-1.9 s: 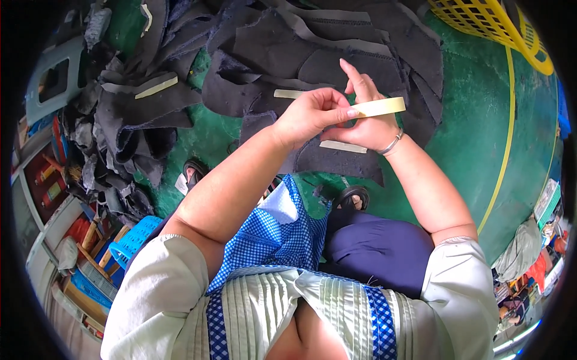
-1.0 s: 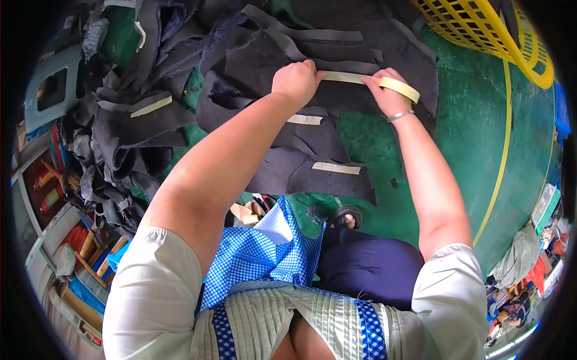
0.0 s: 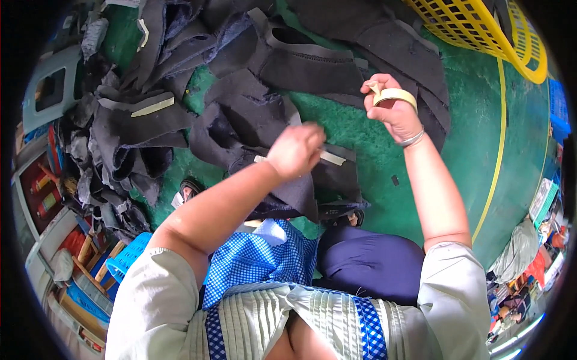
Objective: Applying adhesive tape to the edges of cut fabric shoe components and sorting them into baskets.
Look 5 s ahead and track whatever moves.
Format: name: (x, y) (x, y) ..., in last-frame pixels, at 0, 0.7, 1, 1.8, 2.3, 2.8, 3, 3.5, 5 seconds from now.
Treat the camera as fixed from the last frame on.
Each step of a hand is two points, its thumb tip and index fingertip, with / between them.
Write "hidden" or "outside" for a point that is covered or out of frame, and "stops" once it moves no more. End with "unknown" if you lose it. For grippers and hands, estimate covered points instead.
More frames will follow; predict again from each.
roll of cream masking tape: (395, 99) (369, 154) (416, 135) (398, 129) (384, 129) (364, 126) (378, 101) (405, 130) (378, 122)
dark grey fabric shoe piece: (266, 153) (292, 186) stops
dark grey fabric shoe piece: (284, 63) (284, 63) (284, 63) (284, 63) (284, 63) (284, 63) (284, 63) (241, 78) (237, 29)
left hand: (314, 152)/(320, 134) (343, 141)/(339, 151) (270, 97)/(271, 109) (345, 113)/(331, 104) (316, 103)/(303, 97) (316, 136)/(327, 119) (309, 139)/(323, 122) (127, 97)/(149, 41) (323, 89)/(313, 90)
right hand: (366, 113)/(368, 82) (325, 182)/(335, 131) (377, 141)/(406, 102) (372, 127)/(390, 88) (355, 116)/(364, 120) (339, 116)/(348, 116) (351, 119)/(360, 118) (370, 128)/(388, 123) (358, 106)/(366, 109)

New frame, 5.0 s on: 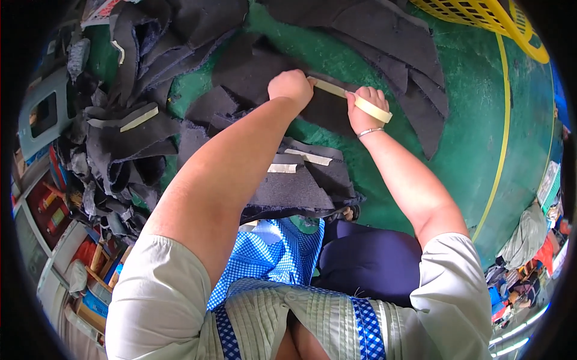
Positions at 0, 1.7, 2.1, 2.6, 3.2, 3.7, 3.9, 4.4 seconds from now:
roll of cream masking tape: (371, 109) (364, 118) (382, 113) (401, 56) (419, 66) (355, 152) (379, 153) (368, 147)
dark grey fabric shoe piece: (352, 20) (352, 20) (352, 20) (352, 20) (365, 58) (291, 128) (286, 127) (284, 120)
left hand: (309, 79)/(299, 81) (308, 140)/(319, 116) (313, 140)/(324, 116) (316, 137)/(313, 113) (319, 104)/(340, 54) (269, 157)/(280, 141) (287, 157)/(284, 143) (345, 153)/(343, 158)
right hand: (348, 93)/(358, 96) (333, 110)/(345, 107) (354, 116)/(366, 114) (384, 43)/(383, 37) (379, 73)/(388, 65) (332, 161)/(339, 153) (331, 169)/(348, 132) (325, 181)/(332, 106)

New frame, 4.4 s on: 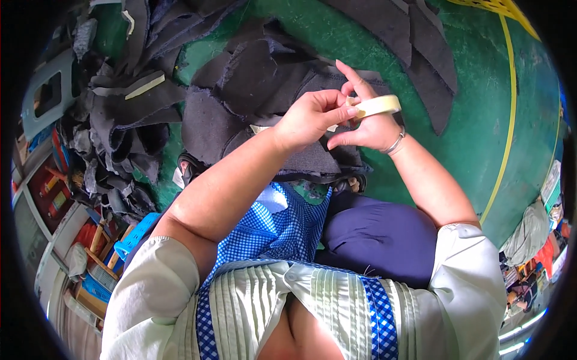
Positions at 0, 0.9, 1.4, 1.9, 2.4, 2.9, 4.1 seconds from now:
roll of cream masking tape: (376, 106) (386, 95) (408, 66) (413, 54) (393, 125) (385, 129) (404, 95)
dark grey fabric shoe piece: (379, 20) (379, 20) (379, 20) outside (287, 97) (314, 85) (314, 85)
left hand: (353, 110)/(350, 117) (324, 81)/(313, 79) (325, 124)/(341, 95) (315, 66)/(333, 13) (283, 147)/(287, 116) (358, 125)/(354, 130) (321, 129)/(339, 109)
right hand: (332, 141)/(340, 64) (359, 85)/(369, 86) (380, 79)/(389, 69) (375, 49)/(378, 30) (352, 133)/(372, 115) (337, 150)/(353, 78) (374, 106)/(382, 102)

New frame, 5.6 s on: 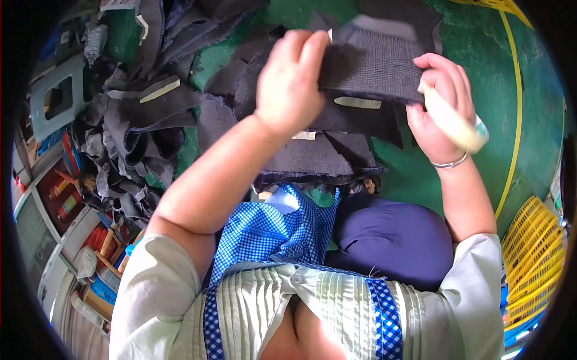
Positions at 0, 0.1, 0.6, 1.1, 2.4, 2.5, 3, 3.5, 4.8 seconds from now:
roll of cream masking tape: (453, 120) (438, 155) (405, 120) (394, 125) (393, 115) (392, 107) (448, 83) (363, 131) (392, 143)
dark grey fabric shoe piece: (370, 63) (356, 70) (301, 90) stops
dark grey fabric shoe piece: hidden hidden (421, 53) (421, 53) (421, 53) (421, 53) (422, 43) (333, 96) (300, 132)
left hand: (320, 82)/(333, 45) (316, 103)/(339, 79) (328, 121)/(320, 115) (367, 123)/(361, 132) (336, 126)/(346, 111) (334, 135)/(349, 115) (337, 118)/(357, 89) (330, 158)/(340, 140) (291, 157)/(297, 139)
right hand: (418, 98)/(423, 92) (407, 117)/(409, 113) (361, 132)/(378, 108) (344, 155)/(349, 85) (365, 108)/(376, 106) (365, 108)/(376, 106) (422, 72)/(432, 63) (338, 134)/(339, 117) (357, 156)/(377, 144)

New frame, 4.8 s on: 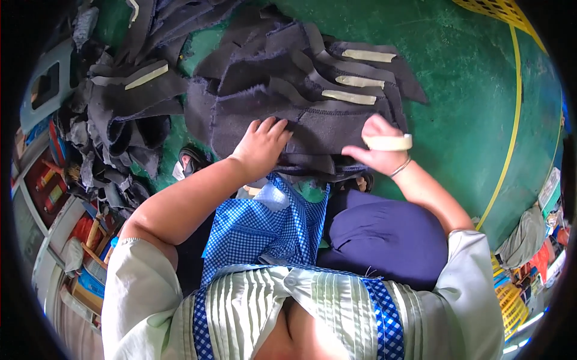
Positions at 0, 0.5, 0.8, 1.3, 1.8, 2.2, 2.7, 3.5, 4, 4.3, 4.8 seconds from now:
roll of cream masking tape: (388, 142) (385, 123) (401, 138) (384, 119) (398, 100) (447, 137) (444, 125) hidden hidden hidden hidden
dark grey fabric shoe piece: (365, 59) (365, 59) (365, 59) (365, 59) (365, 59) (365, 59) (365, 59) (365, 59) (365, 59) (341, 37) (366, 7)
dark grey fabric shoe piece: (329, 72) (329, 72) (329, 72) (329, 72) (329, 72) (329, 72) (329, 72) (329, 72) (329, 72) (315, 49) outside
dark grey fabric shoe piece: (302, 85) (302, 85) (302, 85) (302, 85) (302, 85) (302, 85) (302, 85) (302, 85) (302, 85) (302, 66) outside
dark grey fabric shoe piece: (293, 126) (287, 125) (287, 125) (287, 125) (287, 125) (287, 125) (287, 125) (287, 125) (287, 125) (283, 100) (320, 7)
left hand: (283, 152)/(290, 133) (359, 133)/(358, 139) (324, 146)/(319, 143) (317, 109)/(307, 106) (323, 140)/(334, 120) unknown
right hand: (351, 153)/(373, 142) (336, 162)/(346, 81) (366, 146)/(386, 92) (358, 113)/(369, 112) (375, 117)/(382, 109) (433, 118)/(435, 128) (449, 112)/(452, 120) (327, 58)/(334, 37) (333, 88)/(339, 36) (331, 103)/(327, 78) (393, 101)/(393, 39)

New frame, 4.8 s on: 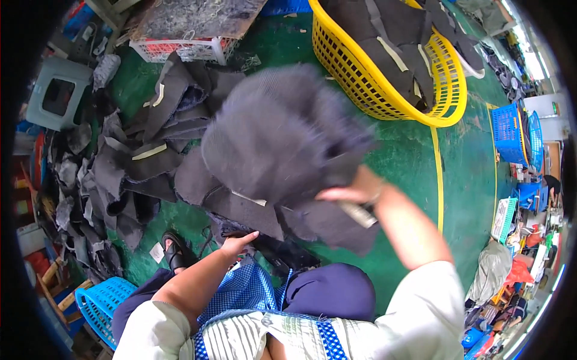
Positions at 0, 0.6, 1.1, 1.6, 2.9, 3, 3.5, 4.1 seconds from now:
dark grey fabric shoe piece: (284, 252) (284, 252) (284, 252) (271, 209) hidden hidden hidden hidden
dark grey fabric shoe piece: (221, 193) (221, 193) (215, 185) (235, 187) hidden hidden hidden hidden
left hand: (255, 234)/(246, 235) (249, 234)/(249, 246) (240, 193)/(231, 188) (252, 211)/(242, 203) (145, 290)/(146, 289) (147, 280)/(150, 280) (150, 234)/(149, 232) (236, 208)/(239, 186)
right hand: (320, 200)/(323, 164) (397, 60)/(401, 62) (273, 161)/(283, 142) (251, 204)/(259, 187) (326, 114)/(335, 108) (274, 182)/(287, 186) (265, 195)/(268, 192) (357, 204)/(362, 210)

